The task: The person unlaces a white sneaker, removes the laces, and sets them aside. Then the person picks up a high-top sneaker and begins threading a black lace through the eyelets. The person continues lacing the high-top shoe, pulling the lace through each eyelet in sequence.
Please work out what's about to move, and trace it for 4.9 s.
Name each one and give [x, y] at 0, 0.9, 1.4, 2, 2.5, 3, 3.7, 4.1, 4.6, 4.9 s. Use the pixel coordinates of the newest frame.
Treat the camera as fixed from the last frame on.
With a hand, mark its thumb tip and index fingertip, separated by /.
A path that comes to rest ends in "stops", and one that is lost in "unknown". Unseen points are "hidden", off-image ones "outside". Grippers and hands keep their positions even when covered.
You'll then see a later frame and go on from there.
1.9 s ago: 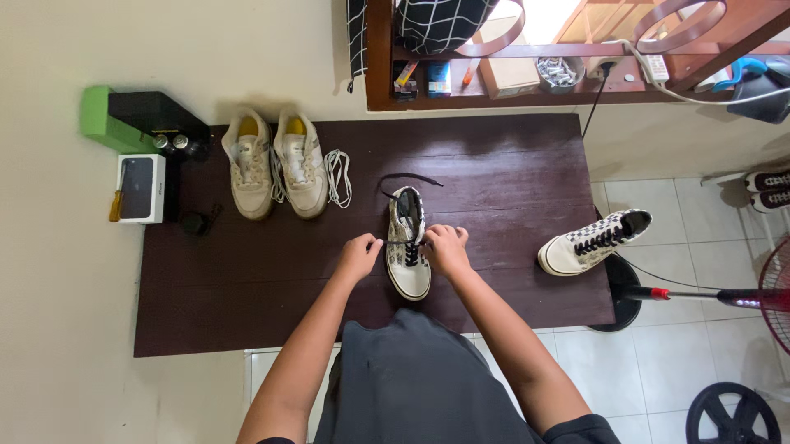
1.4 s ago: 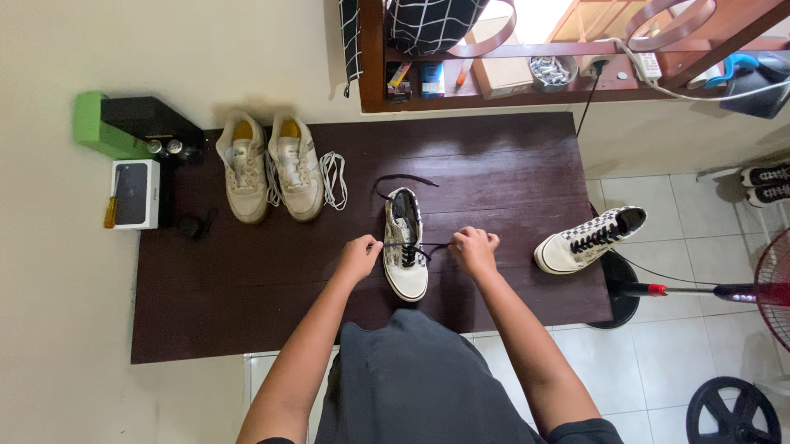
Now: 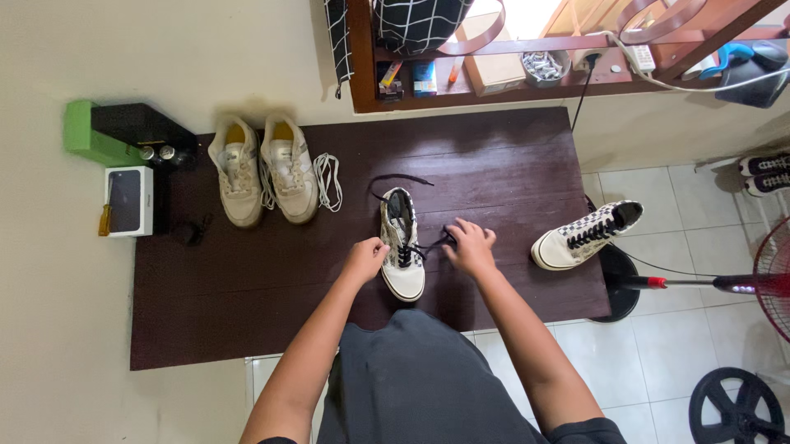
black shoelace: [410, 248] [406, 235] [393, 226] [397, 236] [398, 234] [393, 236] [395, 238] stops
left hand: [388, 247]/[383, 251] [406, 256]/[403, 235] [371, 196]/[374, 195] [398, 251]/[394, 249] [399, 250]/[393, 255] [394, 251]/[387, 254] [383, 253]/[386, 251] [383, 251]/[387, 259] [374, 265]/[375, 269] [389, 246]/[383, 244]
right hand: [446, 247]/[449, 229] [418, 222]/[422, 223] [397, 199]/[399, 172] [407, 237]/[402, 229] [419, 249]/[406, 228] [419, 257]/[401, 229] [421, 274]/[408, 234] [422, 283]/[410, 247] [421, 278]/[411, 244] [421, 276]/[409, 243]

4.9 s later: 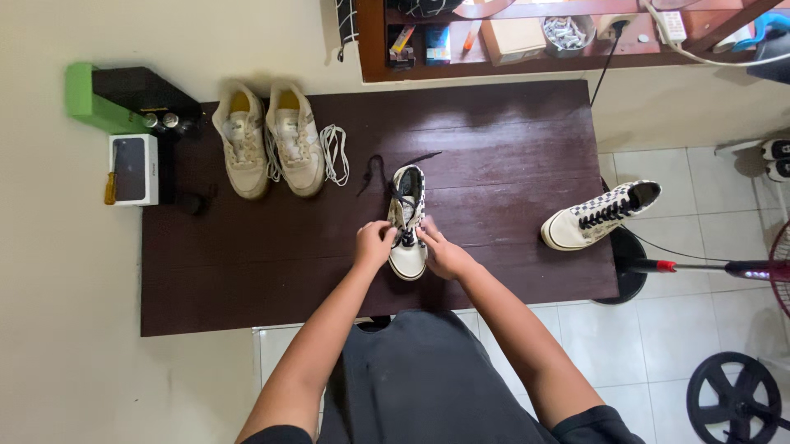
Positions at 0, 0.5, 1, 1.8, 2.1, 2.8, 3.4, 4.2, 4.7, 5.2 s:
black shoelace: [404, 222] [401, 229] [405, 226] [397, 232] [403, 229] [396, 232] [404, 230] [422, 214] [423, 216] [415, 225]
left hand: [394, 228]/[388, 225] [379, 239]/[376, 239] [394, 236]/[387, 228] [357, 249]/[352, 248] [390, 238]/[383, 227] [356, 248]/[352, 247] [399, 252]/[394, 248] [404, 198]/[403, 189] [405, 232]/[410, 223] [392, 259]/[398, 228]
right hand: [426, 259]/[415, 225] [429, 265]/[422, 228] [427, 269]/[421, 229] [427, 269]/[422, 228] [427, 269]/[422, 228] [426, 269]/[421, 228] [423, 272]/[420, 229] [466, 166]/[468, 146] [451, 206]/[454, 178] [423, 250]/[412, 237]

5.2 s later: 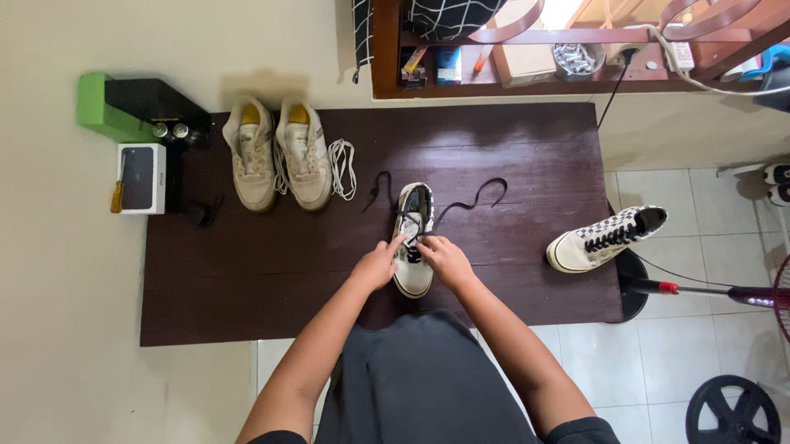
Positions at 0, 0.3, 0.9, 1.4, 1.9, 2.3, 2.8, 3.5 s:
left hand: [395, 266]/[403, 236] [404, 279]/[407, 231] [405, 281]/[401, 228] [403, 274]/[409, 225] stops
right hand: [427, 259]/[417, 245] [428, 252]/[422, 242] [424, 252]/[423, 245] [416, 239]/[432, 236] [430, 250]/[431, 250] [425, 239]/[433, 237] [442, 243]/[447, 245] [424, 236]/[429, 230]

